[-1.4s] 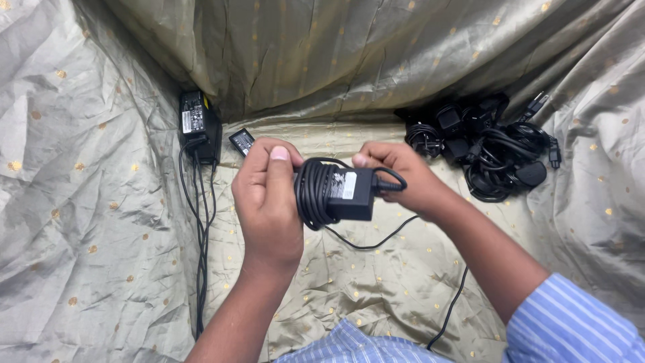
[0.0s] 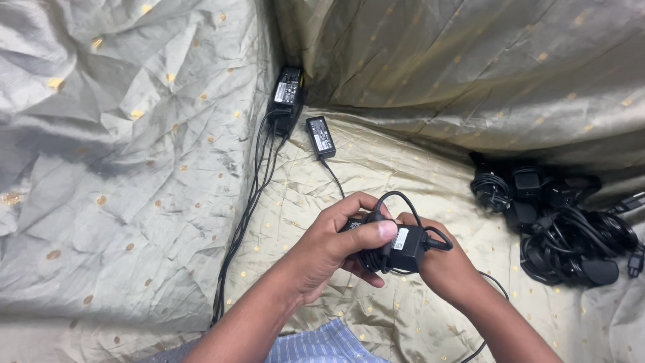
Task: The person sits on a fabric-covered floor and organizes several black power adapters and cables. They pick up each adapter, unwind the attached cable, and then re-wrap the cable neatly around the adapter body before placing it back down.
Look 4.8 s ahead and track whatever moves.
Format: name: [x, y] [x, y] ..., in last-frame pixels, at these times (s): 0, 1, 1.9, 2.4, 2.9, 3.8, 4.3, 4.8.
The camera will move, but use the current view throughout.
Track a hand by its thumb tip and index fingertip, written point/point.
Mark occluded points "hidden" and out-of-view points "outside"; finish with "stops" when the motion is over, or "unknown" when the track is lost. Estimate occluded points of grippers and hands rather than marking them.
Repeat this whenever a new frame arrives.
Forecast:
black power adapter with cable: [384, 245] [326, 159] [395, 214] [367, 211] [359, 210] [324, 215] [334, 223] [394, 236]
left hand: [382, 220]/[389, 220] [304, 129]/[334, 130] [391, 209]/[367, 205] [374, 211]/[346, 205] [364, 208]/[336, 203] [328, 213]/[306, 203] [348, 223]/[341, 216] [406, 211]/[409, 219]
right hand: [402, 239]/[395, 242] [371, 86]/[395, 105] [422, 177]/[428, 200] [394, 185]/[393, 207] [392, 190]/[397, 196] [374, 232]/[372, 243] [376, 229]/[384, 241] [402, 193]/[403, 190]

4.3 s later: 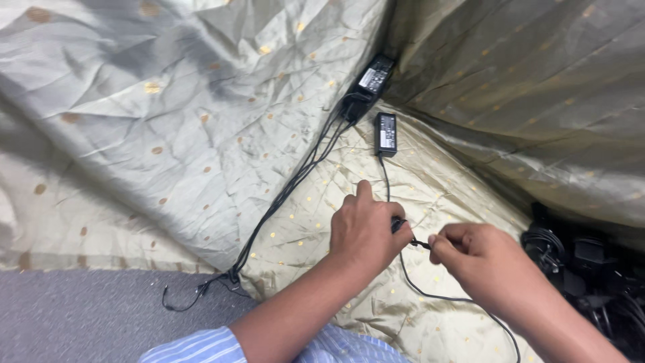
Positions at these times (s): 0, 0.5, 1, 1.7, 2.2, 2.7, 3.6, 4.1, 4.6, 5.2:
black power adapter with cable: [397, 225] [456, 258] [496, 231] [498, 180] [564, 151] [575, 192] [572, 215] [525, 191] [506, 198] [495, 218]
left hand: [414, 229]/[407, 221] [478, 239]/[476, 247] [518, 203]/[508, 222] [524, 187]/[515, 171] [591, 192]/[623, 163] [565, 206]/[642, 217] [601, 252]/[633, 236] [562, 193]/[552, 181] [542, 200]/[527, 192] [537, 231]/[525, 212]
right hand: [438, 245]/[441, 259] [486, 220]/[488, 218] [592, 264]/[565, 240] [566, 219]/[547, 202] outside [636, 212]/[611, 239] [643, 240]/[621, 234] [619, 252]/[591, 258] [558, 226]/[546, 259] [533, 252]/[518, 282]

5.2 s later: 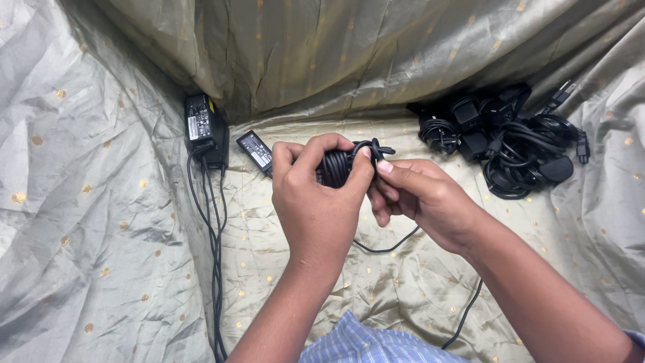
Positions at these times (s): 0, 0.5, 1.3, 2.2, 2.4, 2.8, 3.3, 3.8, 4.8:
black power adapter with cable: [337, 167] [354, 178] [371, 191] [363, 196] [363, 198] [352, 181] [360, 192] [358, 181] [364, 173]
left hand: [366, 156]/[347, 148] [394, 185]/[353, 160] [375, 180]/[379, 164] [365, 171]/[369, 161] [367, 172]/[372, 160] [367, 189]/[377, 164] [377, 189]/[373, 167] [377, 171]/[369, 151] [380, 159]/[377, 138]
right hand: [387, 164]/[397, 197] [393, 182]/[382, 213] [382, 207]/[399, 236] [381, 202]/[393, 190] [377, 188]/[382, 187] [381, 190]/[380, 197] [389, 186]/[385, 187] [391, 156]/[388, 164] [427, 124]/[414, 128]

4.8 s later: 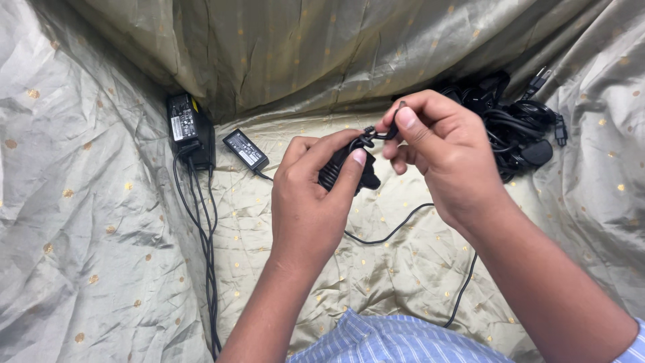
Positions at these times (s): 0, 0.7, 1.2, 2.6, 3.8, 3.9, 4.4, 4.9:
black power adapter with cable: [343, 168] [344, 164] [333, 155] [344, 207] [469, 91] [464, 88] stops
left hand: [357, 153]/[353, 132] [364, 173]/[361, 138] [357, 170]/[361, 135] [334, 181]/[331, 177] [321, 232]/[327, 228] [318, 232]/[324, 228] [262, 208]/[249, 196] [253, 204]/[241, 168]
right hand: [401, 115]/[389, 119] [384, 153]/[403, 156] [383, 167]/[387, 156] [363, 213]/[363, 193] [458, 100]/[477, 79] [455, 100]/[472, 78] [308, 211]/[305, 195] [298, 204]/[301, 199]

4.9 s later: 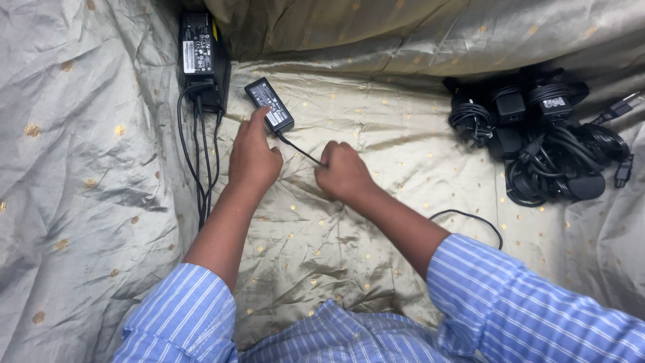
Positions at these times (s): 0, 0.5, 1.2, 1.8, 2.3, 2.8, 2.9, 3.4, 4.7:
black power adapter with cable: [269, 105] [358, 167] [494, 225] [550, 343] [338, 294] outside [504, 352] [341, 300] [360, 331]
left hand: [270, 153]/[266, 106] [375, 146]/[363, 134] [442, 196]/[448, 129] outside/[555, 300] [320, 245]/[324, 196] outside/[469, 336] outside/[491, 347] [345, 269]/[333, 227] [362, 294]/[351, 260]
right hand: [322, 169]/[327, 164] [498, 59]/[501, 43] [481, 307]/[472, 285] [519, 214]/[498, 212] [450, 322]/[454, 329] [485, 177]/[481, 193] [487, 177]/[479, 184] [437, 280]/[470, 299] [474, 214]/[491, 218]

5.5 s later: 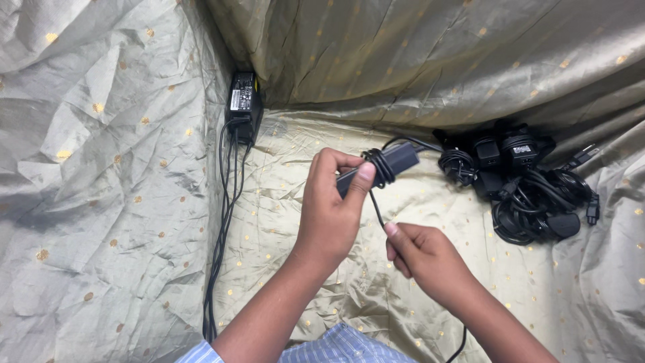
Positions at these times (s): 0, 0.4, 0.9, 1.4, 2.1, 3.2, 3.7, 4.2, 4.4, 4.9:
black power adapter with cable: [378, 168] [417, 188] [333, 144] [425, 241] [332, 123] [372, 172] [408, 263] [373, 170] [389, 187] [451, 206]
left hand: [368, 162]/[359, 163] [389, 173]/[411, 167] [327, 139]/[325, 130] [426, 236]/[423, 221] [290, 119]/[299, 115] [329, 151]/[331, 165] [387, 216]/[375, 221] [339, 144]/[340, 160] [356, 156]/[352, 169] [449, 153]/[426, 179]
right hand: [390, 229]/[394, 262] [392, 208]/[397, 230] [385, 279]/[403, 309] [489, 184]/[505, 197] [374, 264]/[378, 305] [384, 228]/[389, 261] [426, 178]/[438, 189] [372, 207]/[371, 225] [380, 250]/[384, 253] [480, 193]/[482, 179]

